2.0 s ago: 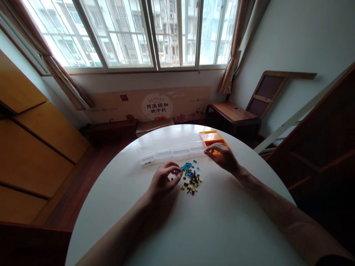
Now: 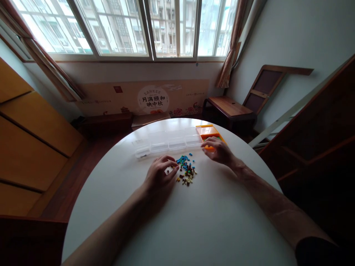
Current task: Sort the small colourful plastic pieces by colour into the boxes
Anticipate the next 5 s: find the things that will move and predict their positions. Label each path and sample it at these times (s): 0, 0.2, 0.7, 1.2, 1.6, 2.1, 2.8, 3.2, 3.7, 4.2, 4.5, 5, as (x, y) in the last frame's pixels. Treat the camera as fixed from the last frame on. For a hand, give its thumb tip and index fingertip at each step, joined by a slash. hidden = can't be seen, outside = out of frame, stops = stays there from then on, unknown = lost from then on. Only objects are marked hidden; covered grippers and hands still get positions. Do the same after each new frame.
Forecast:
left hand: (178, 168)/(178, 169) (181, 172)/(182, 171) (183, 175)/(186, 173) (183, 175)/(185, 173) (182, 175)/(185, 173) (183, 173)/(184, 174) (184, 167)/(183, 168) (184, 167)/(185, 167) (184, 167)/(186, 164) (183, 167)/(187, 163) (179, 164)/(180, 163) (180, 168)/(182, 166)
right hand: (204, 150)/(202, 149) (193, 167)/(191, 167) (190, 172)/(188, 173) (191, 172)/(187, 172) (189, 170)/(187, 171) (211, 138)/(210, 138) (187, 170)/(186, 166) (186, 169)/(185, 167) (187, 165)/(187, 163) (187, 165)/(187, 163) (197, 149)/(200, 149) (213, 138)/(212, 140)

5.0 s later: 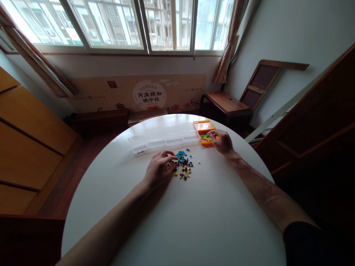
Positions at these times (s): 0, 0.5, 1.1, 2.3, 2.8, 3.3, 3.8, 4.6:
right hand: (209, 133)/(208, 135) (202, 138)/(201, 141) (199, 141)/(198, 144) (206, 135)/(207, 137) (205, 137)/(205, 139) (203, 139)/(202, 140) (200, 142)/(199, 144) (185, 164)/(184, 161)

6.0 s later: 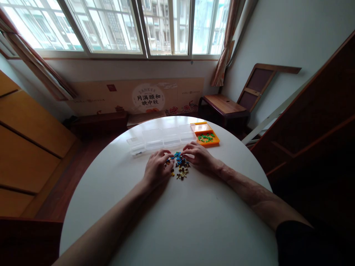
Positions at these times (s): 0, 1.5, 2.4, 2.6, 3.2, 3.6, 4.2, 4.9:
right hand: (183, 157)/(181, 157) (183, 159)/(182, 159) (185, 149)/(182, 149) (179, 152)/(175, 152) (176, 153)/(175, 153) (178, 150)/(177, 150) (188, 146)/(186, 147) (180, 154)/(181, 154)

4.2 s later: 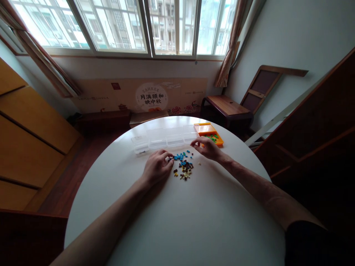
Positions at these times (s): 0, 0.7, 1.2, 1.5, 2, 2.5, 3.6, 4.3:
small green plastic piece: hidden hidden (182, 152) (190, 143) (195, 144) (195, 144) (208, 135) hidden
right hand: (192, 146)/(190, 147) (184, 154)/(185, 154) (181, 153)/(184, 155) (191, 144)/(190, 146) (202, 141)/(202, 143) (197, 145)/(197, 146) (209, 135)/(209, 137) (179, 159)/(179, 158)

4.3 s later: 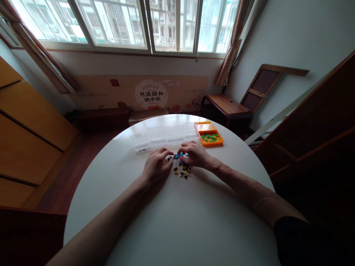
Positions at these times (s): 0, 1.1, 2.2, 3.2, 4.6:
small blue plastic piece: hidden hidden hidden (180, 151) (192, 138)
left hand: (172, 159)/(174, 157) (171, 159)/(175, 157) (181, 178)/(181, 150) (179, 159)/(177, 152) (178, 159)/(176, 151)
right hand: (180, 157)/(179, 156) (207, 135)/(208, 136) (184, 172)/(181, 149) (183, 151)/(179, 152) (195, 141)/(190, 139)

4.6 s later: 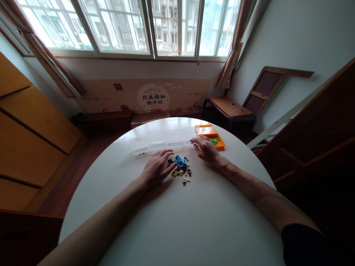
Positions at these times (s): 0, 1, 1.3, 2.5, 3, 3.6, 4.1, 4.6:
small blue plastic piece: hidden hidden hidden hidden hidden (189, 159) (193, 138) (186, 141)
left hand: (177, 164)/(175, 156) (176, 165)/(179, 164) (176, 165)/(178, 164) (175, 165)/(177, 163) stops
right hand: (195, 145)/(189, 143) (184, 162)/(181, 164) (185, 163)/(182, 164) (188, 155)/(183, 155) (189, 154)/(186, 153) (191, 160)/(189, 161) (197, 140)/(195, 141) (196, 160)/(194, 160)

